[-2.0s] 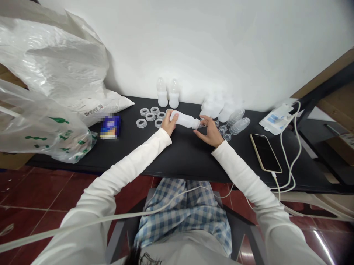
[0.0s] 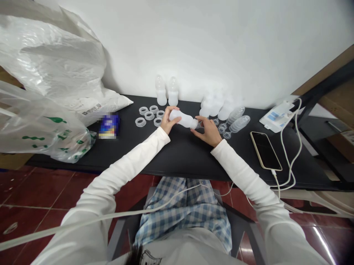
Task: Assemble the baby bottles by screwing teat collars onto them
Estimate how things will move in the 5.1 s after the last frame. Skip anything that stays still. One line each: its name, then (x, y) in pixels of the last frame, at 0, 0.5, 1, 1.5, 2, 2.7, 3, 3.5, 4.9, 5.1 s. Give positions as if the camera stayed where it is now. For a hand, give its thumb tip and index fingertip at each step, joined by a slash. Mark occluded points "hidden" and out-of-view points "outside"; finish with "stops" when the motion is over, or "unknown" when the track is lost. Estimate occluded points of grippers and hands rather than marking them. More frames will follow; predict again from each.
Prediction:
frosted baby bottle: (181, 119) (181, 119) (181, 119) (180, 119) (181, 119) (185, 125) (185, 127) (190, 130) (192, 132) (193, 131)
translucent collar with teat: (195, 124) (196, 125) (194, 124) (194, 122) (194, 123) (199, 126) (199, 128) (203, 131) (205, 132) (206, 132)
clear dome cap: (243, 121) (243, 121) (243, 121) (242, 118) (240, 114) (209, 127) (206, 129) (209, 132) stops
left hand: (182, 117)/(177, 110) (180, 119)/(177, 111) (178, 116)/(176, 110) (176, 115)/(174, 110) (177, 116)/(175, 110) (184, 116)/(178, 118) (184, 115)/(179, 122) (189, 123)/(182, 127) (193, 137)/(193, 125) (194, 137)/(194, 124)
right hand: (191, 130)/(194, 118) (191, 130)/(195, 121) (197, 125)/(195, 119) (240, 118)/(244, 108) (237, 106)/(234, 104) (205, 123)/(204, 123) (203, 126)/(200, 125) (213, 125)/(203, 127) (210, 119)/(211, 128) (212, 119)/(212, 127)

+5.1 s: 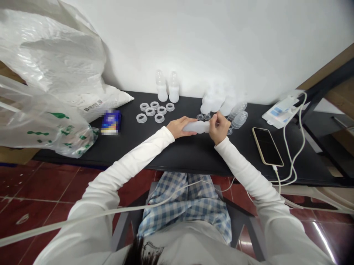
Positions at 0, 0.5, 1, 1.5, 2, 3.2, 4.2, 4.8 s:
frosted baby bottle: (194, 127) (186, 111) (192, 119) (195, 115) (188, 97) (183, 96) stops
translucent collar with teat: (207, 127) (193, 103) (204, 114) (208, 112) (189, 87) (184, 85) stops
clear dome cap: (212, 127) (196, 101) (209, 113) (213, 111) (189, 83) (184, 80) stops
translucent collar ring: (170, 107) (170, 107) (170, 107) (170, 107) (170, 107) (192, 117) (200, 115) (199, 117)
left hand: (195, 133)/(196, 120) (189, 118)/(183, 110) (195, 124)/(191, 113) (198, 121)/(195, 111) (190, 101)/(184, 96) (193, 121)/(194, 115) (204, 118)/(202, 113) (202, 115)/(198, 114)
right hand: (214, 114)/(213, 123) (215, 115)/(213, 109) (201, 116)/(204, 108) (204, 112)/(209, 105) (199, 121)/(196, 119) (200, 121)/(200, 115) (202, 116)/(206, 115) (201, 115)/(203, 116)

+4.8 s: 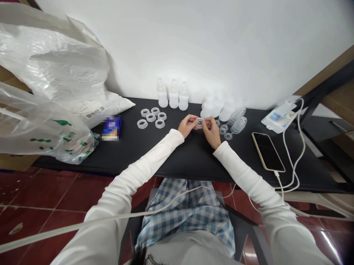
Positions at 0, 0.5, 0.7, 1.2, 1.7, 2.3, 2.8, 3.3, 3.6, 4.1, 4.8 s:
translucent collar ring: (199, 123) (199, 127) (199, 127) (199, 124) (200, 124) (199, 125) (197, 122) (199, 121) (209, 118) (211, 114) (204, 121)
clear silicone teat: (201, 122) (200, 126) (200, 126) (200, 124) (200, 124) (199, 125) (200, 122) (203, 122) (214, 119) (215, 116) (209, 122)
frosted baby bottle: (206, 110) (206, 110) (206, 110) (206, 110) (206, 110) (206, 110) (206, 110) (206, 110) (206, 108) (197, 114) (188, 121)
left hand: (202, 120)/(198, 119) (201, 124)/(197, 123) (201, 124)/(197, 123) (202, 123)/(196, 121) (203, 124)/(196, 122) (200, 125)/(195, 122) (200, 122)/(194, 118) (200, 121)/(197, 115) (208, 115)/(202, 106) (197, 121)/(193, 110) (190, 125)/(189, 114)
right hand: (201, 120)/(203, 122) (198, 124)/(204, 126) (198, 123)/(203, 126) (200, 122)/(202, 121) (199, 122)/(204, 123) (198, 123)/(203, 124) (203, 120)/(206, 119) (201, 120)/(205, 121) (213, 115)/(216, 118) (211, 116)/(215, 114) (205, 123)/(207, 122)

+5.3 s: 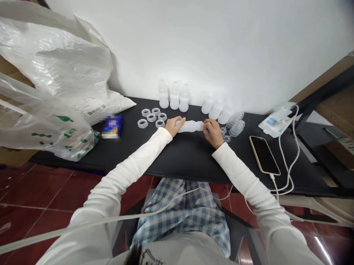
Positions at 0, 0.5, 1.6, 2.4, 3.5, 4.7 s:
clear dome cap: (238, 116) (238, 116) (238, 116) (238, 116) (240, 114) (209, 130)
left hand: (185, 117)/(182, 125) (184, 118)/(181, 121) (183, 117)/(183, 120) (188, 122)/(186, 117) (189, 125)/(190, 118) unknown
right hand: (204, 126)/(201, 129) (200, 128)/(199, 125) (196, 131)/(198, 120) (197, 130)/(198, 122) (235, 113)/(244, 107) (207, 129)/(204, 127)

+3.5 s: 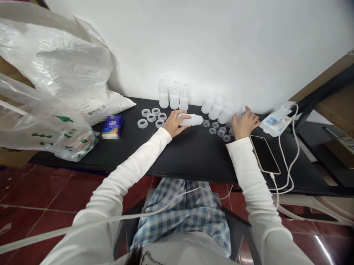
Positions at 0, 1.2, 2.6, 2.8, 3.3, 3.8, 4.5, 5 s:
translucent collar ring: (200, 120) hidden (148, 91) stops
clear silicone teat: (204, 121) hidden (147, 85) stops
frosted baby bottle: (189, 120) hidden (150, 98) (153, 99) stops
clear dome cap: (240, 113) (209, 130) (147, 86) stops
translucent collar ring: (146, 113) (146, 113) hidden hidden hidden (185, 116) (194, 125) (197, 127)
clear silicone teat: (206, 124) (206, 124) hidden hidden (206, 123) (197, 128) stops
right hand: (235, 113)/(244, 107) (207, 129)/(204, 126) (205, 125)/(204, 123) (205, 126)/(204, 124) (205, 124)/(204, 121) (199, 126)/(197, 123) (198, 127)/(199, 126) (198, 125)/(202, 126)

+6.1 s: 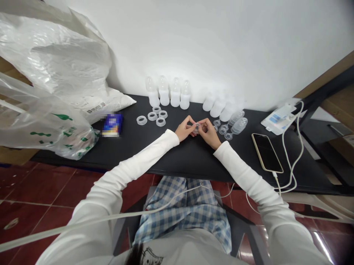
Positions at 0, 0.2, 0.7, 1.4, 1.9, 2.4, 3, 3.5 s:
translucent collar ring: (197, 128) (197, 128) (197, 126) (196, 127) (196, 127) (195, 126) (211, 118) (211, 113)
clear silicone teat: (197, 127) (197, 128) (197, 125) (197, 126) (197, 126) (198, 125) (216, 118) (216, 115)
frosted baby bottle: (209, 103) (209, 103) (209, 103) (209, 103) (209, 103) (209, 103) (208, 104) (196, 113)
left hand: (200, 124)/(193, 125) (200, 125)/(192, 125) (199, 125)/(193, 123) (199, 128)/(193, 124) (198, 127)/(192, 124) (196, 126)/(193, 119) (207, 111)/(205, 100) (193, 121)/(190, 111)
right hand: (195, 125)/(198, 125) (196, 126)/(198, 125) (197, 123)/(197, 123) (195, 125)/(198, 125) (195, 126)/(198, 124) (197, 124)/(199, 123) (212, 116)/(216, 115) (213, 118)/(215, 112)

